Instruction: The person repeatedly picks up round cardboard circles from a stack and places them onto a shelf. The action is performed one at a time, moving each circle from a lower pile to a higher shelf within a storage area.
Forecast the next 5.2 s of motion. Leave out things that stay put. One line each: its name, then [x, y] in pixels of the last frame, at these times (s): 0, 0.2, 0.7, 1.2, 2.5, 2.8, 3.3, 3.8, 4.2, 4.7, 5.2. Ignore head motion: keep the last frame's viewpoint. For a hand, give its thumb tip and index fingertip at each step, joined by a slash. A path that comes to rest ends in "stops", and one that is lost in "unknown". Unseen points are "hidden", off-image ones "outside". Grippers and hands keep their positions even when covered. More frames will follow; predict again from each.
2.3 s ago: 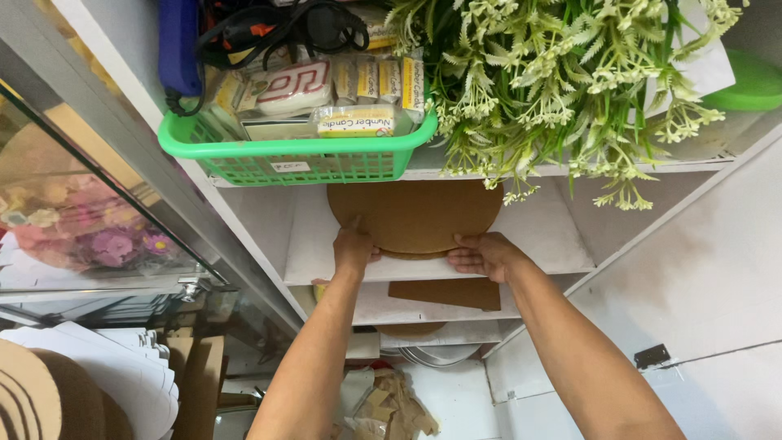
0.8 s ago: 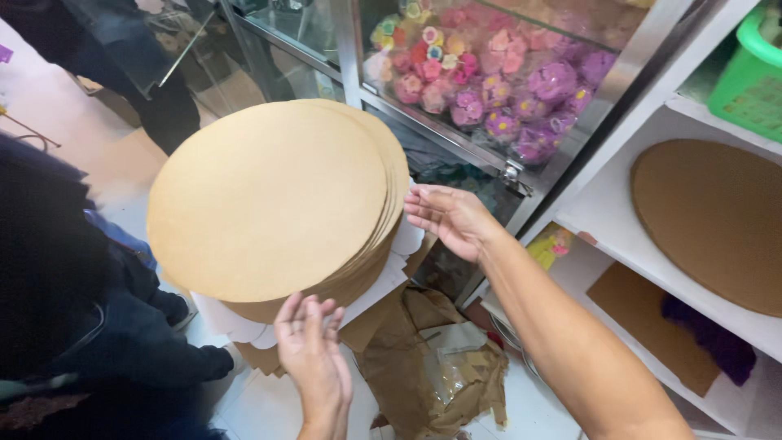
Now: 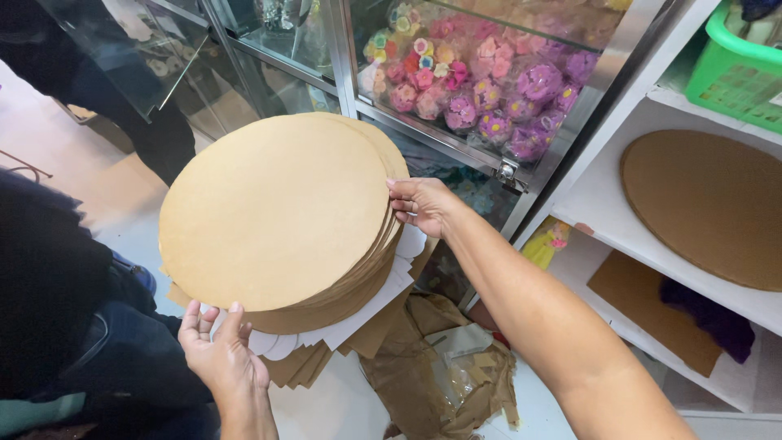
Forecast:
round brown cardboard circle: [274, 210] [272, 207] [295, 196] [467, 214] [726, 220] [738, 217] [742, 213] [732, 208] stops
round brown cardboard circle: hidden hidden hidden [393, 174] [393, 174] [393, 174] [393, 174] [393, 174] [393, 174] [282, 210] [282, 208]
left hand: [235, 306]/[196, 304] [238, 308]/[198, 304] [246, 312]/[207, 304] [371, 317]/[349, 298] [623, 198]/[612, 190] [637, 192]/[625, 185] [641, 209]/[631, 190] [565, 249]/[564, 223] [409, 286]/[393, 262] [266, 298]/[218, 305] [277, 296]/[222, 304]
right hand: [386, 183]/[390, 185] [384, 185]/[389, 181] [399, 203]/[401, 187] [575, 302]/[569, 274] outside outside outside [670, 246]/[672, 246] [450, 194]/[440, 192] [396, 178]/[397, 183] [390, 174]/[394, 179]

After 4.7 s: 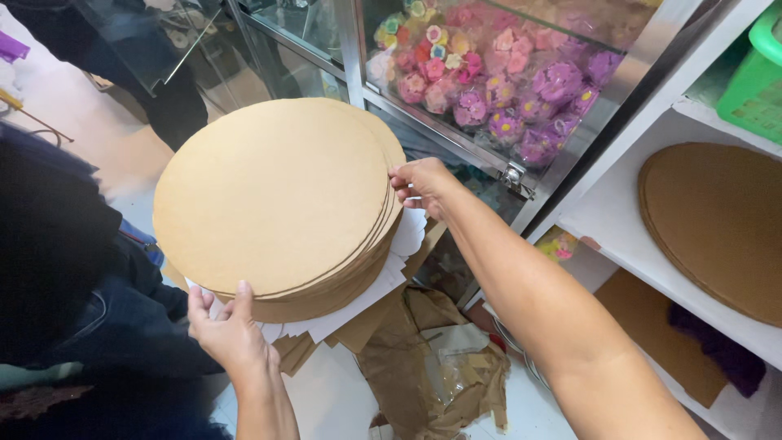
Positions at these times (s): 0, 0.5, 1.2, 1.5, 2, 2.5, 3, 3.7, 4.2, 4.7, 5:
round brown cardboard circle: [270, 196] [270, 193] [318, 199] [413, 203] [674, 297] [764, 246] [756, 243] [754, 234] stops
round brown cardboard circle: hidden hidden hidden [368, 177] [368, 177] [368, 177] [368, 177] [368, 177] [368, 177] [270, 200] [268, 198]
left hand: [242, 285]/[195, 288] [255, 284]/[200, 287] [389, 308]/[360, 279] [451, 346]/[440, 319] [608, 390]/[599, 359] [745, 259]/[710, 257] [716, 260]/[689, 272] [645, 265]/[638, 268] [399, 279]/[390, 268] [367, 270]/[354, 247] [368, 263]/[354, 247]
right hand: [390, 171]/[391, 176] [384, 167]/[388, 172] [441, 256]/[445, 234] [521, 326]/[514, 293] [651, 426]/[646, 414] outside outside/[758, 308] [705, 293]/[688, 307] [438, 214]/[427, 213] [391, 186]/[386, 189] [389, 185]/[387, 190]

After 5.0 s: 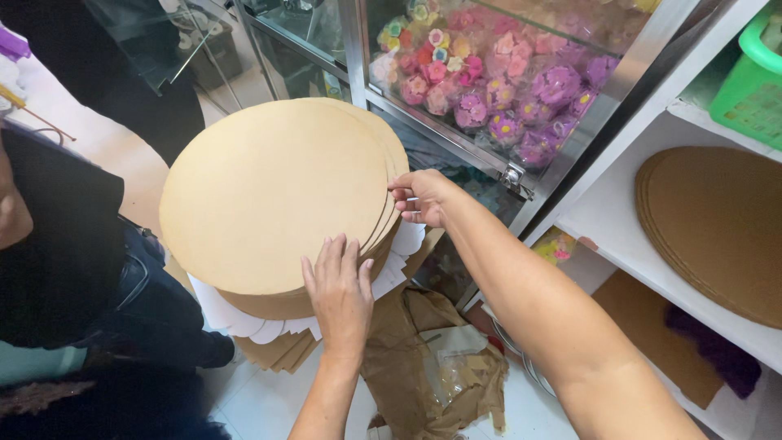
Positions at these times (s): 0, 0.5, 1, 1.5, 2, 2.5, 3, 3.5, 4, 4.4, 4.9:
round brown cardboard circle: [274, 196] [281, 186] [348, 171] [458, 224] [639, 273] [728, 249] [714, 250] [723, 250] [752, 233] stops
round brown cardboard circle: hidden hidden [416, 166] [416, 166] [416, 166] [416, 166] [416, 166] [416, 166] [416, 166] [416, 166] [283, 193]
left hand: [370, 260]/[357, 244] [379, 281]/[371, 266] [304, 299]/[308, 298] [423, 324]/[404, 288] [588, 315]/[573, 292] [692, 232]/[662, 214] [690, 229]/[659, 211] [674, 232]/[640, 210] [492, 265]/[479, 250] [339, 284]/[364, 283] [309, 267]/[347, 286]
right hand: [391, 185]/[389, 189] [373, 180]/[374, 174] [466, 203]/[459, 190] [576, 324]/[565, 297] [716, 399]/[717, 375] outside outside outside [546, 238]/[534, 240] [414, 188]/[408, 187] [400, 180]/[396, 186]

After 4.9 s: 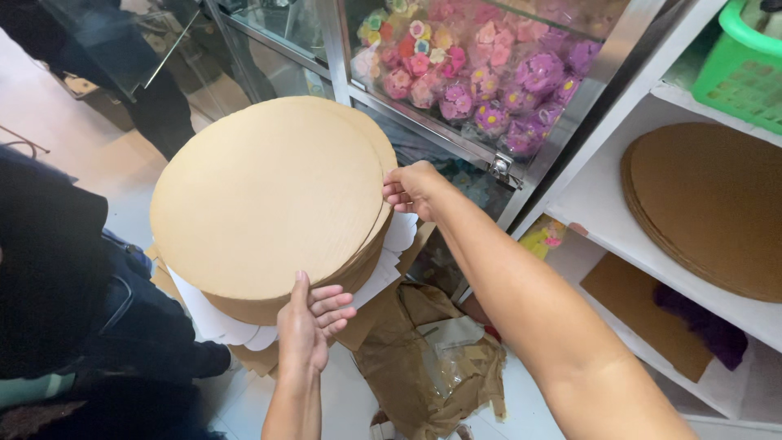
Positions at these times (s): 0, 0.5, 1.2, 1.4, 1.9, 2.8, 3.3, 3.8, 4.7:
round brown cardboard circle: [268, 198] [262, 184] [395, 223] [443, 240] [651, 290] [748, 220] [744, 223] [734, 231] [755, 213]
left hand: [300, 272]/[340, 288] [304, 273]/[338, 294] [398, 331]/[378, 296] [433, 362]/[414, 326] [582, 370]/[579, 353] [715, 213]/[683, 211] [708, 224]/[676, 223] [685, 228]/[652, 229] [442, 234]/[434, 231]
right hand: [388, 178]/[384, 184] [369, 179]/[376, 173] [486, 301]/[482, 276] [529, 353]/[525, 321] [648, 422]/[659, 409] [773, 285]/outside outside/[777, 293] outside/[764, 303] [497, 202]/[490, 209]

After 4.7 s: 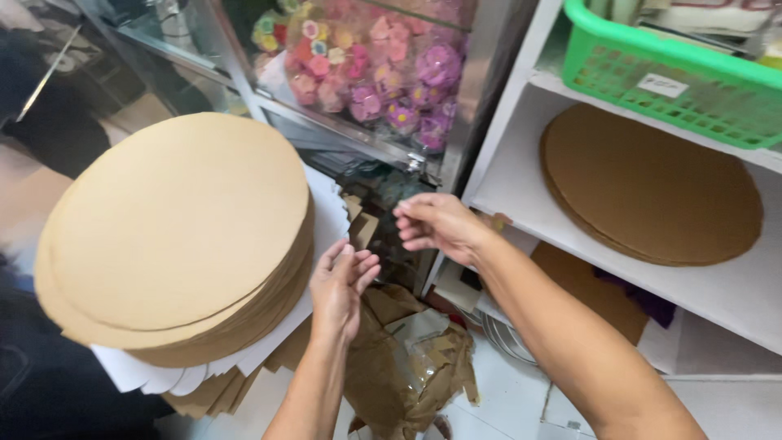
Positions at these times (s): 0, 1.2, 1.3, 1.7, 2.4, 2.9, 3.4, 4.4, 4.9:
round brown cardboard circle: [180, 221] [198, 243] [200, 240] [237, 228] [541, 268] [636, 207] [639, 192] [635, 195] [649, 178]
left hand: [349, 246]/[347, 241] [248, 325]/[277, 304] [231, 333]/[258, 310] [295, 352]/[277, 327] [485, 363]/[485, 346] [578, 241]/[567, 241] [619, 191]/[584, 178] [601, 202]/[549, 174] [426, 267]/[396, 251]
right hand: [399, 205]/[396, 213] [310, 244]/[313, 230] [315, 253]/[319, 234] [373, 304]/[363, 266] [555, 401]/[549, 376] [671, 310]/[675, 293] [675, 251]/[674, 244] [670, 247]/[654, 262] [493, 225]/[485, 239]

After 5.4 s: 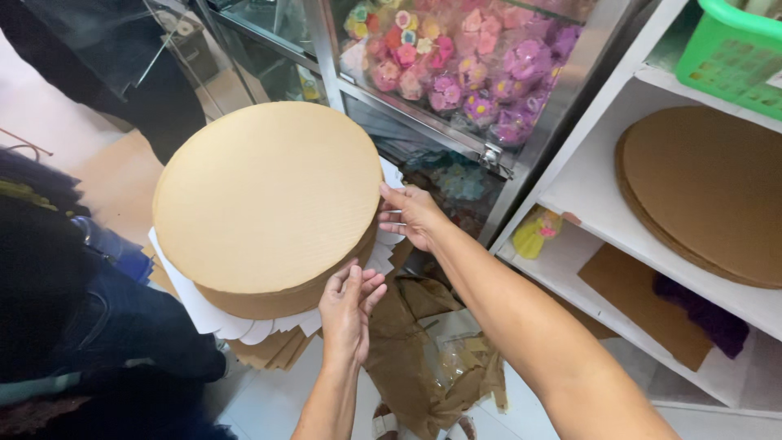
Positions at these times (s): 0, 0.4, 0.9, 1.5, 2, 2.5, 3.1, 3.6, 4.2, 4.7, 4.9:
round brown cardboard circle: [268, 197] [264, 199] [271, 207] [369, 211] [553, 263] [719, 240] [752, 202] [744, 207] [738, 194] stops
left hand: [354, 269]/[356, 261] [343, 271]/[354, 268] [333, 280]/[339, 263] [394, 323]/[378, 292] [497, 365]/[492, 336] [637, 287]/[624, 280] [693, 205]/[665, 215] [687, 207]/[660, 225] [654, 203]/[632, 233] [428, 244]/[432, 252] [373, 250]/[378, 256]
right hand: [380, 185]/[384, 197] [369, 194]/[377, 201] [377, 204]/[381, 201] [477, 283]/[472, 258] [583, 388]/[579, 370] [734, 358]/[738, 344] [781, 262]/[771, 269] [768, 259]/[752, 272] [755, 259]/[736, 282] [469, 205]/[464, 208] [405, 188]/[401, 196]

